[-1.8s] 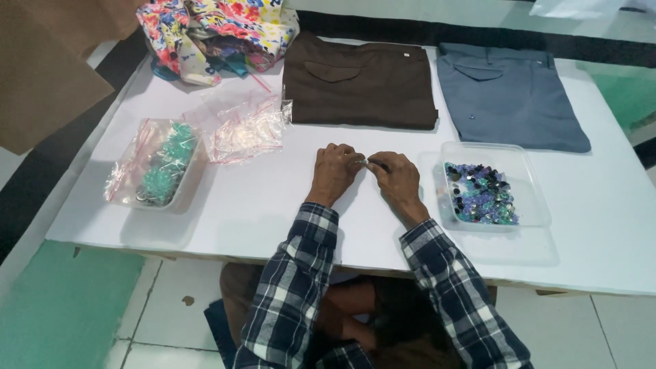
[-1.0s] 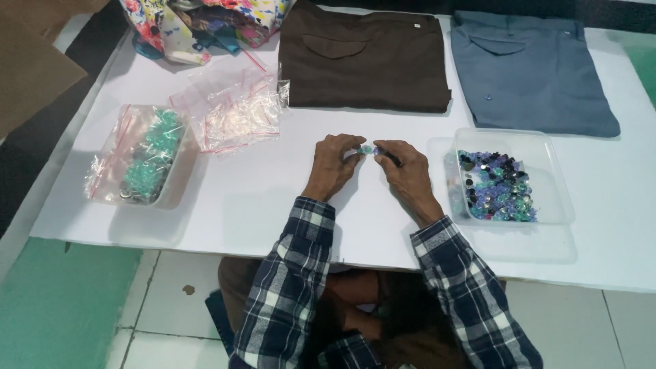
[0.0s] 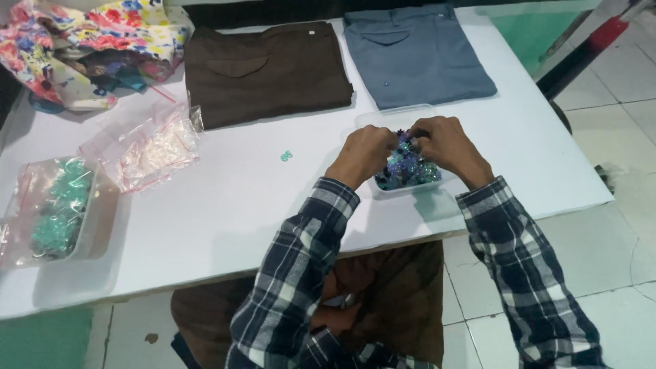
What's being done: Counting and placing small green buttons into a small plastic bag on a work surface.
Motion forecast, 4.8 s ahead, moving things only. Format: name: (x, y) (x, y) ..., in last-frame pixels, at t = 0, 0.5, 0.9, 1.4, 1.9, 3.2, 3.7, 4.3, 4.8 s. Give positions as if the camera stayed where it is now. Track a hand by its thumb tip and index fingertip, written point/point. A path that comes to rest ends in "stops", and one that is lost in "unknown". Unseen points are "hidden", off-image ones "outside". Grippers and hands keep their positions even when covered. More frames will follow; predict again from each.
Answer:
left hand: (386, 152)/(394, 146) (387, 147)/(387, 150) (387, 143)/(392, 140) (384, 144)/(389, 146) (390, 147)/(391, 147) (392, 139)/(392, 140) (341, 146)/(337, 136) (276, 172)/(275, 164) (278, 171)/(277, 157)
right hand: (415, 141)/(409, 135) (412, 157)/(407, 151) (411, 141)/(404, 136) (408, 146)/(405, 143) (414, 147)/(408, 145) (413, 150)/(404, 144) (359, 140)/(357, 132) (289, 167)/(289, 159) (287, 169)/(288, 149)

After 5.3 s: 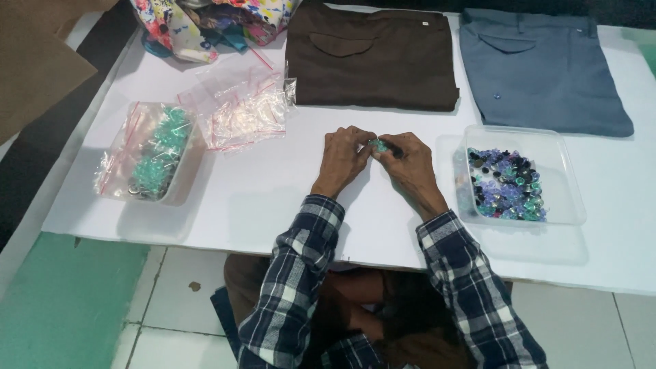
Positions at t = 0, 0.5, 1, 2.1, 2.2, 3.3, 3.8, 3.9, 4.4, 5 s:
left hand: (369, 148)/(376, 137) (368, 153)/(373, 135) (370, 152)/(377, 139) (491, 169)/(499, 170) (489, 169)/(495, 173) (482, 170)/(498, 159) (500, 169)/(504, 160) (498, 169)/(504, 162) (489, 156)/(499, 143) (508, 163)/(516, 152)
right hand: (377, 151)/(380, 138) (377, 157)/(382, 138) (379, 155)/(382, 138) (533, 180)/(525, 171) (528, 183)/(522, 173) (518, 171)/(513, 170) (518, 168)/(508, 164) (516, 167)/(508, 163) (488, 179)/(490, 181) (518, 158)/(512, 152)

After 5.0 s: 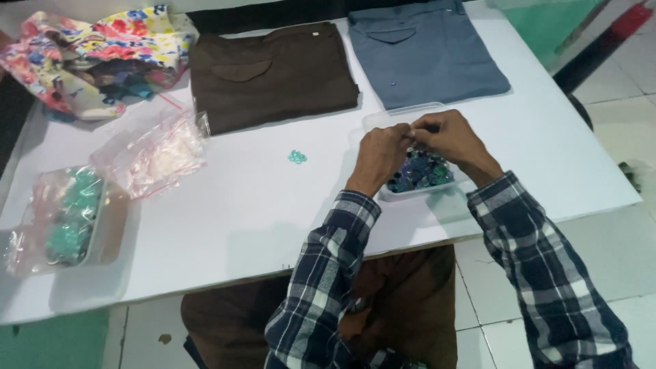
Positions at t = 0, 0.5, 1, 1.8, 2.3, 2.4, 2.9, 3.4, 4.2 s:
left hand: (406, 140)/(410, 129) (396, 130)/(398, 121) (280, 181)/(278, 177) (285, 174)/(282, 162) (288, 170)/(286, 155) (289, 170)/(286, 155) (290, 169)/(289, 156) (290, 168)/(288, 153) (289, 167)/(284, 154)
right hand: (410, 134)/(405, 130) (402, 120)/(402, 117) (298, 172)/(306, 161) (300, 169)/(304, 154) (298, 166)/(300, 147) (298, 167)/(297, 151) (299, 166)/(302, 144) (299, 162)/(303, 146) (296, 159)/(303, 143)

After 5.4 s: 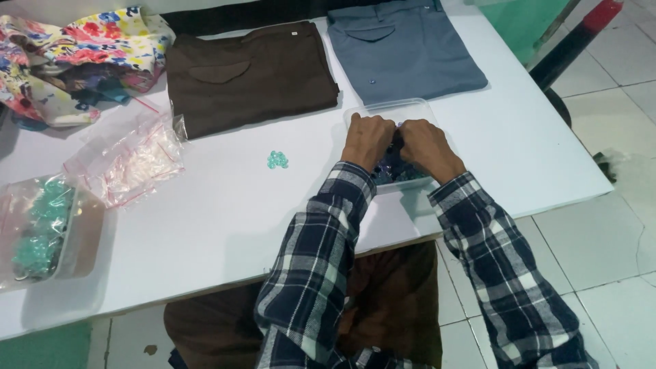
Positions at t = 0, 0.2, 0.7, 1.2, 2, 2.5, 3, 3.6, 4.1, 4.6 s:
small green buttons: (278, 160) (278, 160) (278, 160) (276, 160) (273, 161) (268, 160) (260, 162) stops
small clear plastic zip bag: hidden hidden hidden hidden hidden hidden hidden (171, 177) (174, 156) (186, 148)
left hand: (381, 136)/(382, 138) (385, 135)/(386, 137) (391, 120)/(394, 120) (294, 161)/(286, 149) (266, 178)/(262, 164) (263, 173)/(265, 158) (261, 174)/(256, 156) (183, 185)/(179, 182) (159, 165)/(164, 161) (163, 163)/(166, 157)
right hand: (403, 146)/(408, 145) (400, 146)/(412, 147) (399, 125)/(392, 117) (297, 163)/(291, 157) (275, 173)/(286, 149) (268, 170)/(272, 148) (266, 171)/(279, 144) (179, 192)/(176, 182) (167, 170)/(184, 136) (177, 164)/(186, 148)

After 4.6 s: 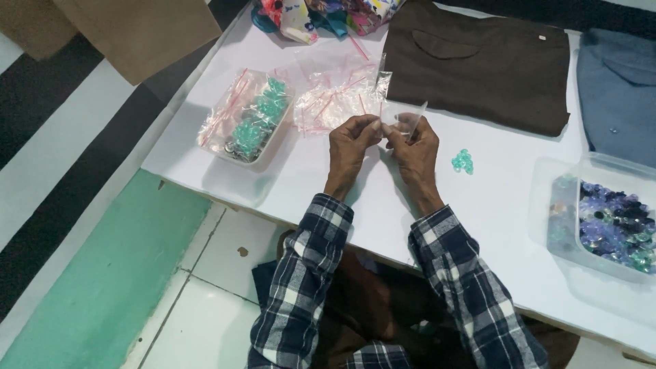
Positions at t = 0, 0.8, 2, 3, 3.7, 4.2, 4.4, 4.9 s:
small clear plastic zip bag: (404, 117) (392, 124) (411, 157) (424, 151) (468, 184) (471, 177) (461, 170) (465, 172)
left hand: (380, 121)/(380, 116) (383, 136)/(378, 130) (408, 158)/(412, 156) (409, 158)/(415, 146) (453, 186)/(453, 183) (461, 166)/(461, 165) (448, 159)/(450, 157) (451, 174)/(463, 169)
right hand: (386, 127)/(398, 116) (391, 140)/(401, 125) (417, 156)/(414, 152) (437, 172)/(427, 169) (485, 197)/(475, 183) (457, 190)/(468, 188) (449, 183)/(442, 161) (470, 173)/(463, 166)

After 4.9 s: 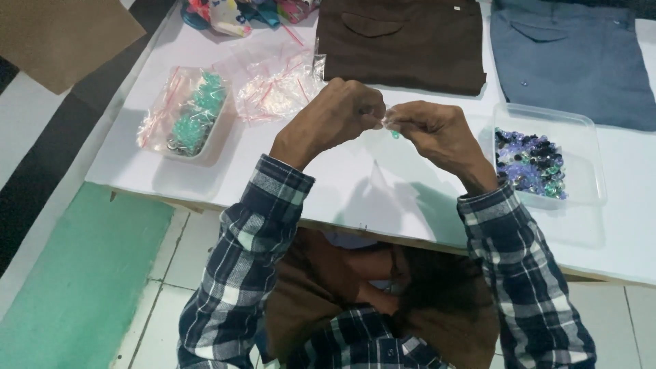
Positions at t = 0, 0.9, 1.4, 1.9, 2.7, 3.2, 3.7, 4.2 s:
left hand: (375, 126)/(384, 120) (363, 127)/(369, 126) (369, 129)/(375, 119) (368, 133)/(373, 125) (366, 130)/(371, 122) (376, 131)/(379, 119) (383, 127)/(384, 120) (384, 118)/(393, 106)
right hand: (391, 123)/(382, 116) (405, 136)/(401, 125) (402, 139)/(399, 129) (403, 138)/(402, 126) (397, 133)/(396, 125) (394, 123)/(388, 112) (399, 127)/(390, 110) (400, 126)/(395, 113)

